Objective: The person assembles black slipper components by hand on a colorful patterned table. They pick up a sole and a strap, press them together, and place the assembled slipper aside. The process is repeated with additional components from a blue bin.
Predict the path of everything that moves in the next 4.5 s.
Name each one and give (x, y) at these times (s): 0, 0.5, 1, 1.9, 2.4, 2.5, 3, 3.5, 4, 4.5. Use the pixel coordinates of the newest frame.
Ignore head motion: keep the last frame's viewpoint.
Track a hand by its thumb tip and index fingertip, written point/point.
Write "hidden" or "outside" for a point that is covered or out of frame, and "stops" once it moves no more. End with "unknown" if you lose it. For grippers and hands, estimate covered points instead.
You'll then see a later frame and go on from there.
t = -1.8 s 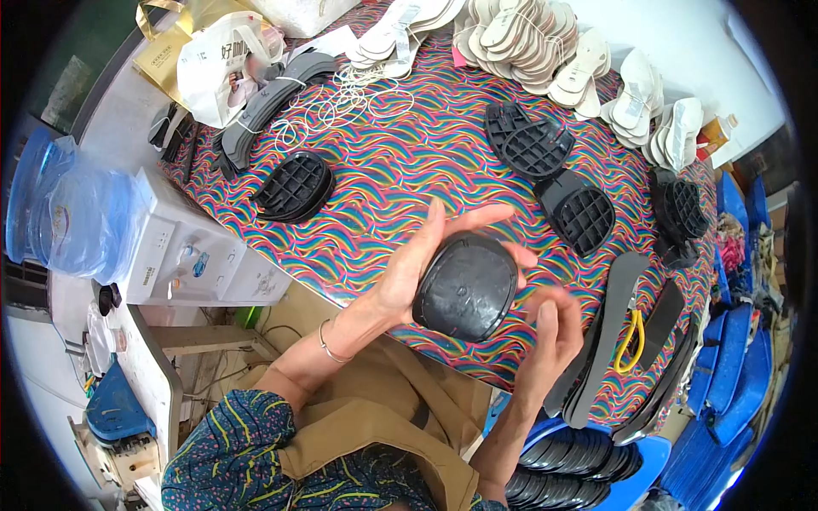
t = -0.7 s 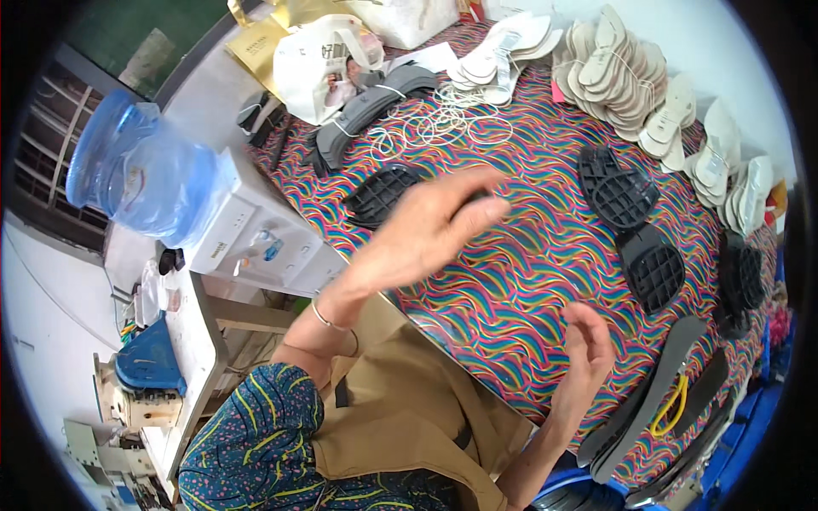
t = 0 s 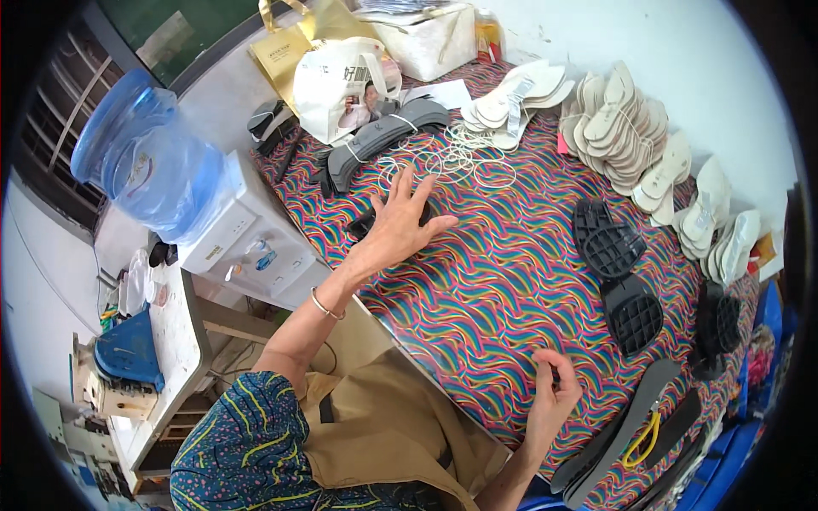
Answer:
black curved cover strip: (626, 432) (626, 432) (626, 432) (664, 418) (661, 418) (660, 419) (650, 425) outside (618, 456) (570, 381)
left hand: (447, 221)/(423, 178) (524, 301)/(530, 281) (587, 419)/(603, 411) (634, 421)/(637, 420) (631, 423)/(636, 422) (632, 423)/(636, 422) (638, 420)/(638, 421) (639, 417)/(637, 416) (616, 412)/(632, 407) (555, 379)/(559, 380)
right hand: (542, 364)/(540, 357) (615, 418)/(622, 409) (624, 427)/(643, 422) (625, 436)/(644, 431) (629, 436)/(639, 432) stops

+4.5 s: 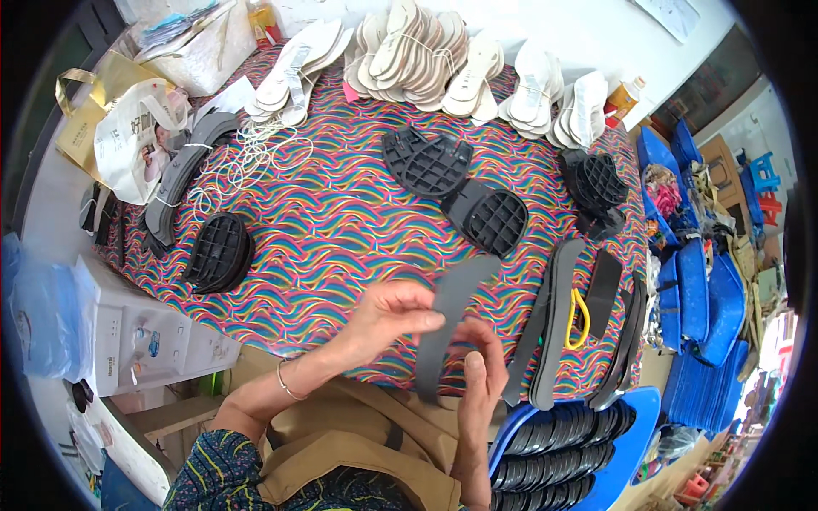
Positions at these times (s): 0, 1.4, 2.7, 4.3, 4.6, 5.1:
black curved cover strip: (442, 319) (427, 348) (422, 343) (500, 413) (454, 358) (456, 324)
black ribbed heel block: (401, 151) hidden (431, 142) (371, 282) (365, 281) (358, 280)
black ribbed heel block: (438, 167) (443, 154) (433, 185) stops
left hand: (437, 319)/(442, 317) (443, 179)/(431, 170) (416, 134)/(406, 137) (374, 347)/(365, 296) (348, 284)/(336, 243) (356, 269)/(353, 233)
right hand: (481, 341)/(466, 341) (426, 270)/(433, 251) (415, 238)/(424, 230) (513, 403)/(498, 411) (460, 342)/(455, 347) (445, 327)/(448, 337)

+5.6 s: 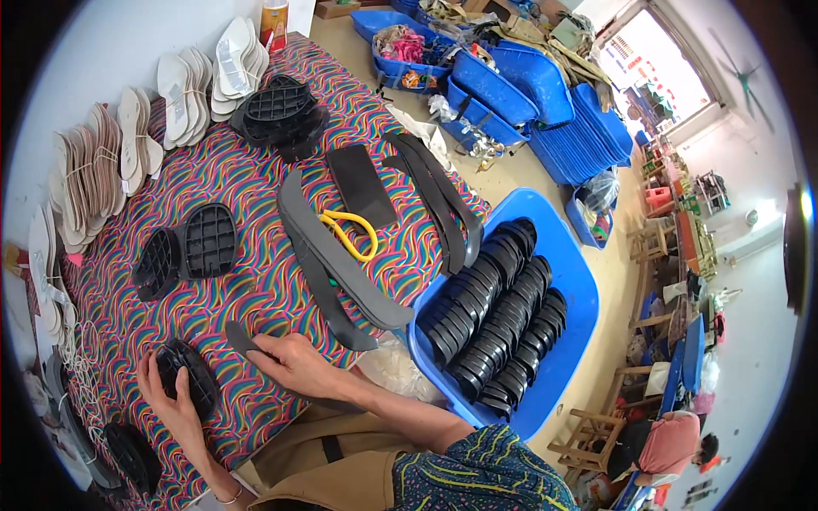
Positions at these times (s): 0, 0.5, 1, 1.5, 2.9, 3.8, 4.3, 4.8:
left hand: (177, 369)/(153, 353) (177, 370)/(153, 355) (176, 368)/(151, 353) (172, 366)/(151, 352) (169, 368)/(150, 356) (171, 375)/(153, 365) (171, 375)/(154, 366) (157, 373)/(140, 355)

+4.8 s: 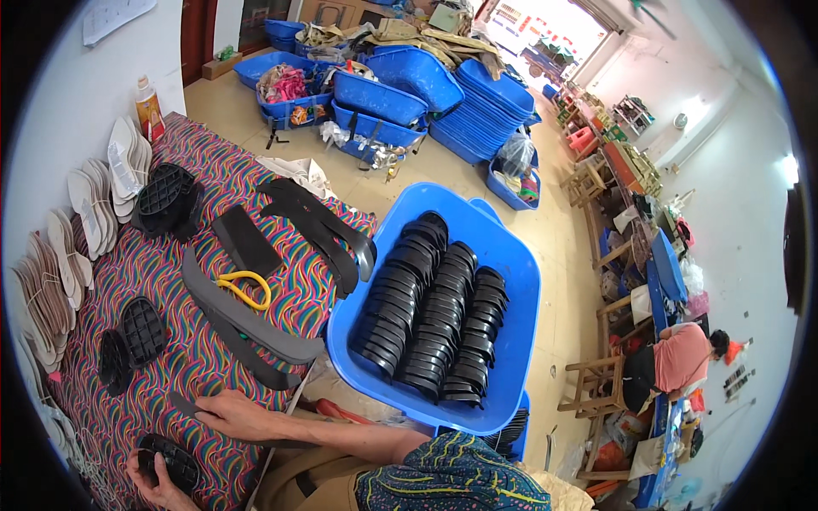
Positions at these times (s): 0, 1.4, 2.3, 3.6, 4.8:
black curved cover strip: (189, 408) (197, 409) (223, 408) (221, 413) (197, 428)
black ribbed heel block: (167, 465) (183, 468) (210, 449) (208, 444) (193, 443)
left hand: (148, 460)/(130, 449) (165, 462)/(147, 450) (198, 440)/(186, 423) (192, 432)/(186, 419) (162, 446)/(153, 435)
right hand: (198, 415)/(207, 414) (206, 418)/(216, 416) (215, 404)/(205, 396) (221, 413)/(201, 402) (228, 436)/(213, 423)

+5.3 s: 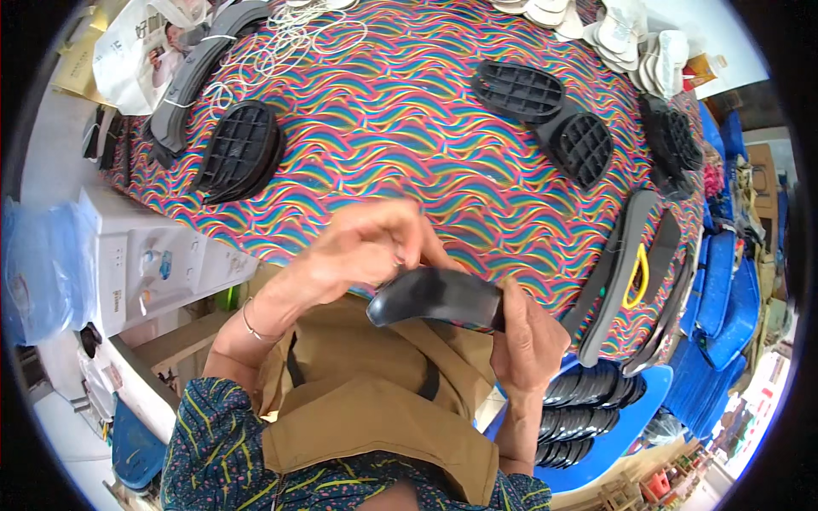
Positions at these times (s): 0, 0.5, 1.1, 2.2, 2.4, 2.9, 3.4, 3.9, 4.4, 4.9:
black curved cover strip: (447, 296) (428, 294) (403, 291) (442, 328) (446, 329) (445, 327) (441, 317) (445, 298) (446, 306) (442, 288)
black ribbed heel block: (435, 301) (408, 288) (400, 282) (428, 294) (426, 294) (425, 289) (428, 283) (436, 277) (427, 293) (431, 282)
left hand: (401, 269)/(408, 259) (408, 303)/(418, 244) (359, 278)/(389, 196) (423, 332)/(447, 266) (423, 338)/(439, 268) (419, 339)/(431, 254) (422, 338)/(429, 250) (438, 311)/(434, 206) (398, 304)/(456, 276) (410, 284)/(490, 264)
right hand: (503, 311)/(513, 275) (469, 306)/(468, 279) (452, 322)/(448, 281) (462, 338)/(461, 327) (464, 344)/(465, 337) (480, 348)/(489, 333) (471, 321)/(474, 309) (473, 296)/(469, 294) (467, 294)/(460, 290) (458, 272)/(464, 283)

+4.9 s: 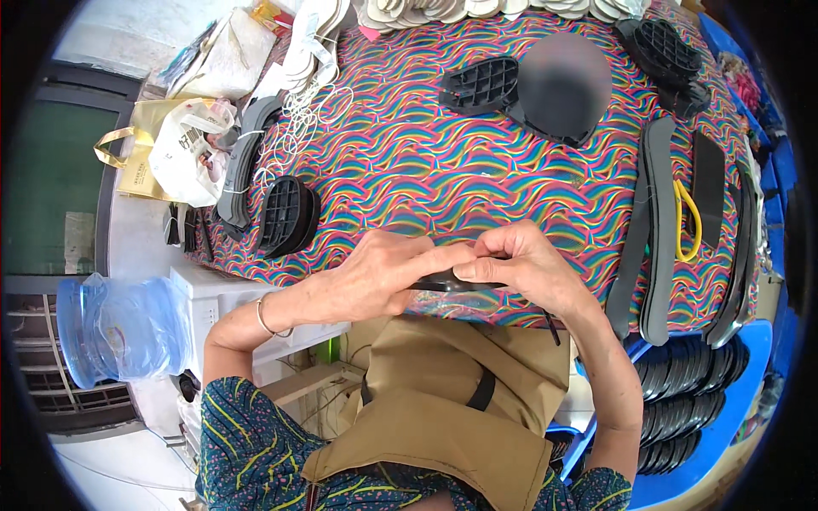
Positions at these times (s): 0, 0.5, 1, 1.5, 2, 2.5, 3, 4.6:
black curved cover strip: (450, 284) (474, 289) (458, 247) (478, 201) (525, 177) (518, 158) (498, 158) (525, 202)
black ribbed heel block: (437, 280) (416, 329) (416, 292) (449, 266) (521, 240) (526, 215) (518, 222) (523, 256)
left hand: (428, 288)/(480, 249) (437, 325)/(444, 285) (425, 273)/(415, 224) (456, 237)/(447, 187) (501, 214)/(502, 164) (500, 187)/(500, 141) (492, 188)/(490, 141) (520, 222)/(513, 172)
right hand: (460, 266)/(474, 276) (535, 290)/(539, 267) (528, 313)/(535, 294) (519, 284)/(514, 282) (553, 262)/(543, 241) (540, 278)/(540, 247) (548, 300)/(552, 274) (566, 263)/(556, 240)

